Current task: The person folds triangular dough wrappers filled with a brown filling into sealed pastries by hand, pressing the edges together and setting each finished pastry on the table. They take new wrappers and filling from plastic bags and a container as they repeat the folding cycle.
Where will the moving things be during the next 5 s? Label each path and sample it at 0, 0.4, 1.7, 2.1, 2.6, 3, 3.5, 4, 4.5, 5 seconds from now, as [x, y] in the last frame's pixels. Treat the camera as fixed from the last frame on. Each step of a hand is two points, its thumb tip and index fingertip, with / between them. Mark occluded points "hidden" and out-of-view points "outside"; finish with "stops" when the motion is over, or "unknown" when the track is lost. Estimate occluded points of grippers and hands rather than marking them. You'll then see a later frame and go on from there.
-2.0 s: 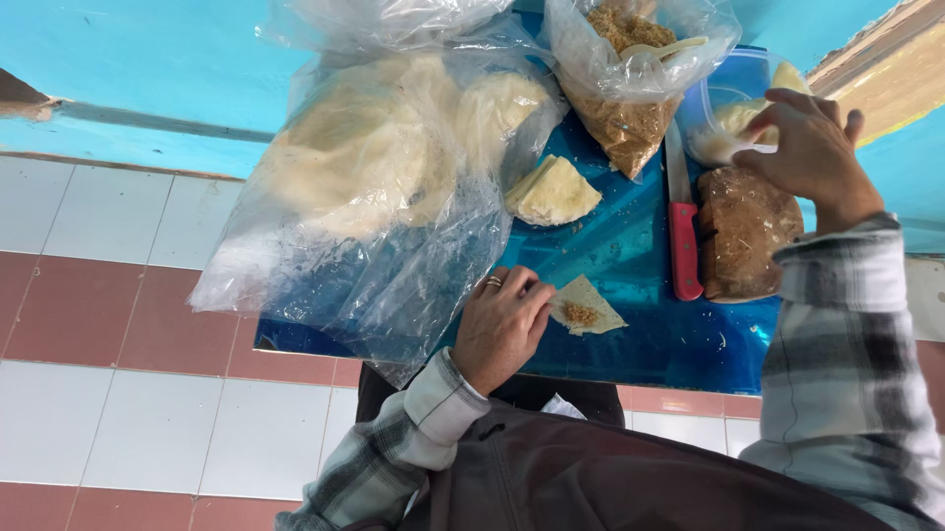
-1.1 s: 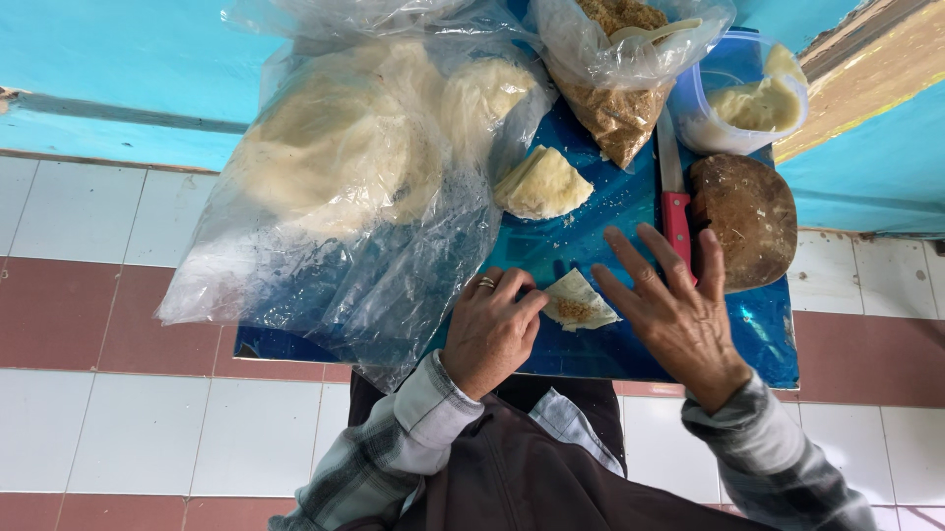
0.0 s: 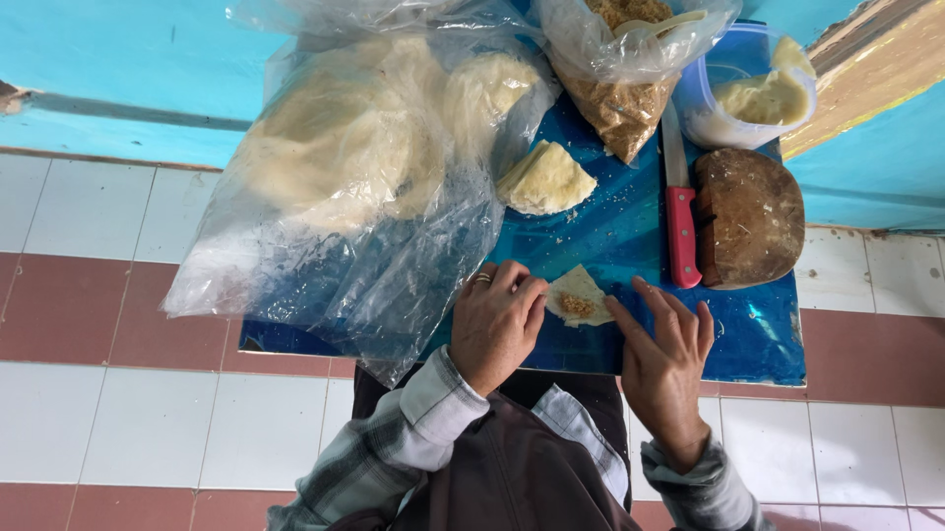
triangular dough wrapper: [577, 299] [577, 299] [586, 298] [584, 297] [579, 293] [581, 292] [580, 282] stops
left hand: [543, 299]/[540, 291] [546, 295]/[532, 290] [564, 303]/[561, 289] [566, 304]/[567, 286] [566, 303]/[566, 286] [569, 308]/[571, 290] [566, 308]/[576, 297] [569, 290]/[566, 278] [566, 291]/[563, 289] [572, 291]/[573, 282]
right hand: [638, 335]/[610, 303] [636, 324]/[639, 307] [614, 308]/[634, 300] [598, 310]/[621, 292] [590, 319]/[585, 301] [588, 329]/[589, 308] [588, 310]/[589, 296] [582, 314]/[586, 297] [583, 299]/[585, 290] [580, 284]/[592, 276]

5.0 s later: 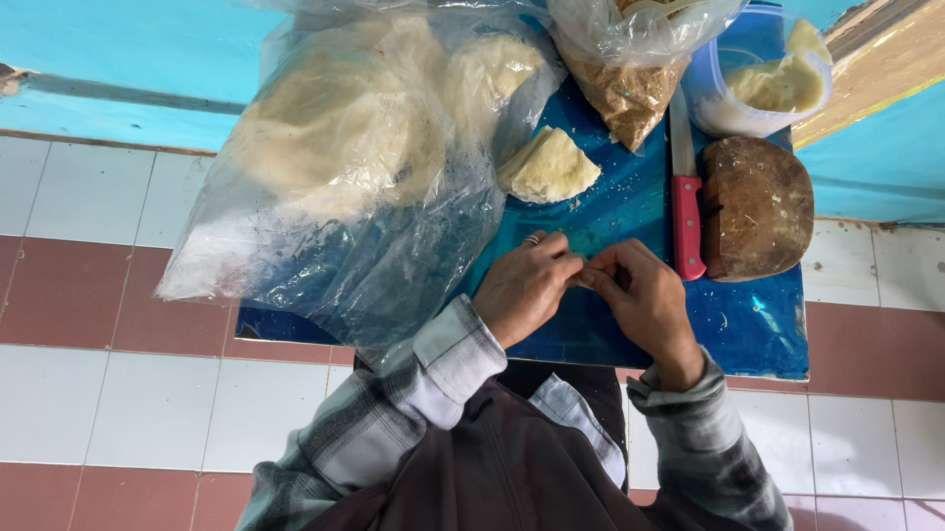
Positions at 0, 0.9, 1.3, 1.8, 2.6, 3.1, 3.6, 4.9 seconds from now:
triangular dough wrapper: [582, 271] [578, 259] [580, 241] [718, 59] hidden hidden hidden hidden
triangular dough wrapper: hidden hidden hidden hidden hidden [560, 163] [559, 155] [593, 282]
left hand: [574, 281]/[574, 273] [578, 270]/[575, 254] [569, 243]/[577, 226] [565, 238]/[573, 225] [522, 216]/[524, 181] [533, 229]/[546, 178] [544, 226]/[554, 185] [554, 317]/[562, 300]
right hand: [581, 274]/[594, 267] [593, 273]/[593, 258] [590, 273]/[590, 240] [707, 86]/[725, 62] [570, 196]/[572, 166] [568, 186]/[571, 163] [577, 149]/[581, 145] [594, 326]/[586, 301]

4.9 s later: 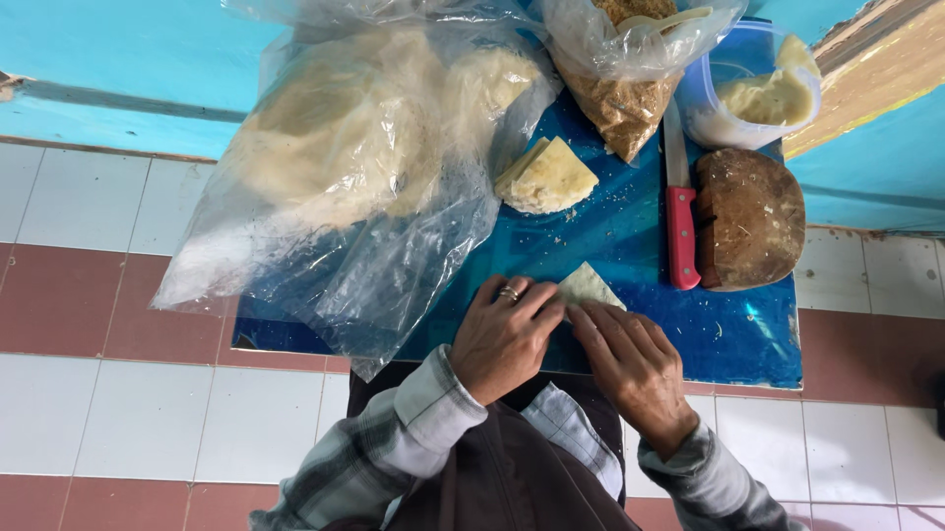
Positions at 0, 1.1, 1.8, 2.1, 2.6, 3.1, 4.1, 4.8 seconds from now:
small pale plastic spoon: [664, 21] [664, 21] [664, 21] [664, 21] [664, 21] [645, 31] [693, 5] [676, 206]
right hand: [590, 334]/[582, 310] [720, 218]/[692, 184] [649, 308]/[609, 283] [618, 310]/[581, 280] [714, 254]/[689, 247] [667, 6]/[668, 0] outside [719, 211]/[710, 201]

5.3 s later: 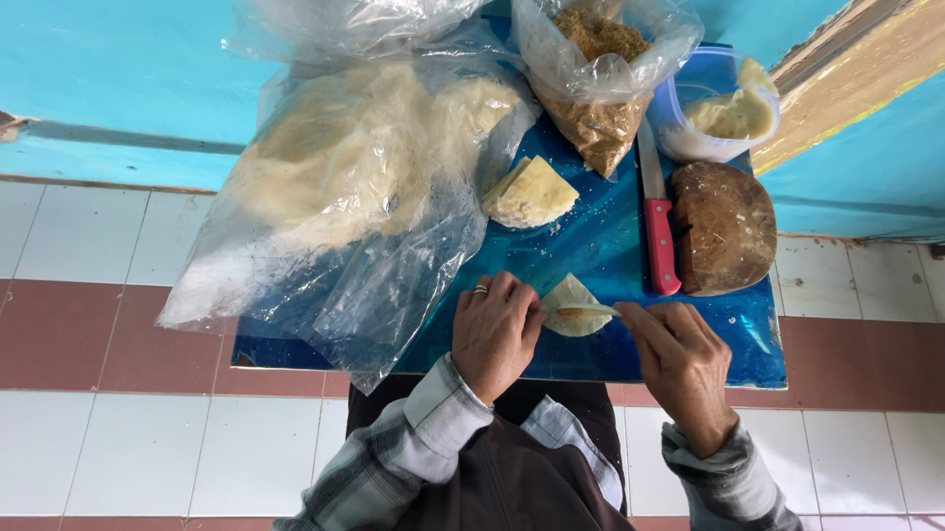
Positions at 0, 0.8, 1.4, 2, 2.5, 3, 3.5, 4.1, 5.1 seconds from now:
small pale plastic spoon: [589, 310] [586, 313] [628, 37] hidden hidden hidden hidden hidden hidden
left hand: [541, 316]/[531, 309] [541, 305]/[531, 308] [539, 315]/[526, 306] [548, 314]/[538, 312] [553, 326]/[546, 308] [552, 321]/[549, 314] [553, 320]/[548, 315] [560, 330]/[560, 321] [566, 299]/[559, 293]
right hand: [627, 321]/[621, 304] [651, 338]/[636, 318] [656, 50]/[661, 16] [604, 320]/[614, 313] [603, 320]/[616, 314] [604, 320]/[619, 313] [603, 316]/[617, 311] [587, 339]/[592, 316] [579, 323]/[577, 307]

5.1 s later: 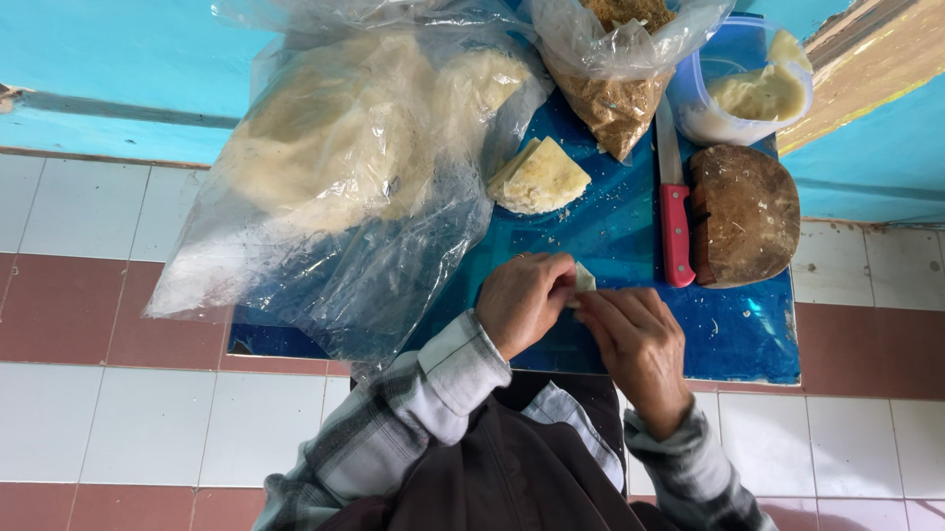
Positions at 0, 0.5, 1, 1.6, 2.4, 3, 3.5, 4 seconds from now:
triangular dough wrapper: [582, 283] [581, 279] [582, 275] [579, 271] [585, 255] hidden hidden hidden
left hand: [572, 287]/[566, 281] [570, 290]/[565, 289] [572, 289]/[571, 283] [560, 275]/[565, 271] [576, 256]/[568, 253] unknown
right hand: [585, 313]/[584, 297] [583, 295]/[591, 285] [583, 285]/[596, 272] [592, 283]/[602, 270] [593, 269]/[595, 239] [597, 277]/[601, 256] [546, 196]/[546, 179] [571, 166]/[572, 156]

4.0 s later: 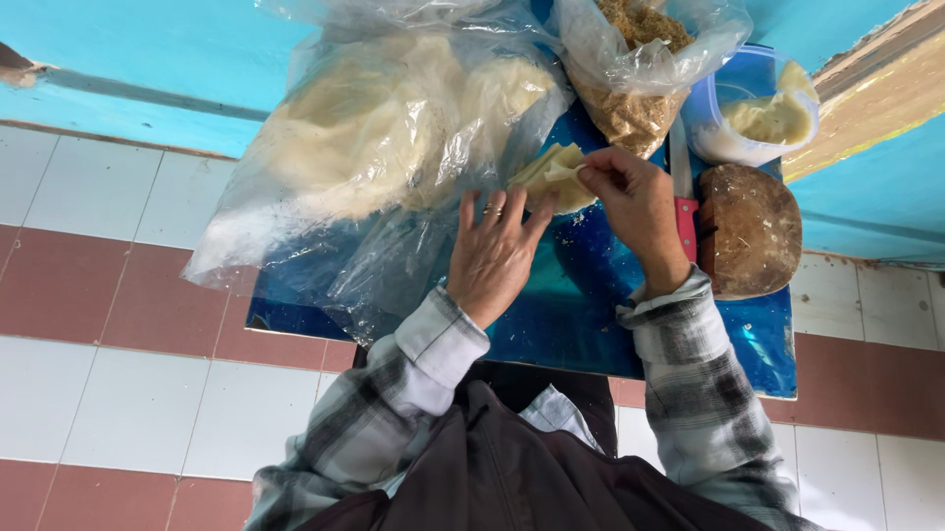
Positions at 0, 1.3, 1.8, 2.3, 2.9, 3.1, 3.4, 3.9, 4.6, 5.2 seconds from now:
triangular dough wrapper: [569, 176] [552, 177] [549, 181] [565, 179] [621, 174] [609, 227] [588, 269] [588, 277] [589, 295] [618, 294]
left hand: [524, 227]/[553, 189] [542, 193]/[536, 191] [543, 188]/[540, 188] [546, 191]/[542, 189] [572, 210]/[576, 198] [591, 246]/[592, 222] [573, 270]/[579, 254] [585, 312]/[589, 298] [576, 308]/[568, 290] [552, 311]/[551, 300]
right hand: [583, 176]/[584, 166] [566, 179]/[571, 169] [561, 187]/[568, 174] [567, 200]/[576, 168] [640, 165]/[636, 163] [626, 240]/[626, 217] [612, 297]/[626, 274] [602, 325]/[607, 307] [592, 323]/[600, 309] [647, 289]/[651, 282]

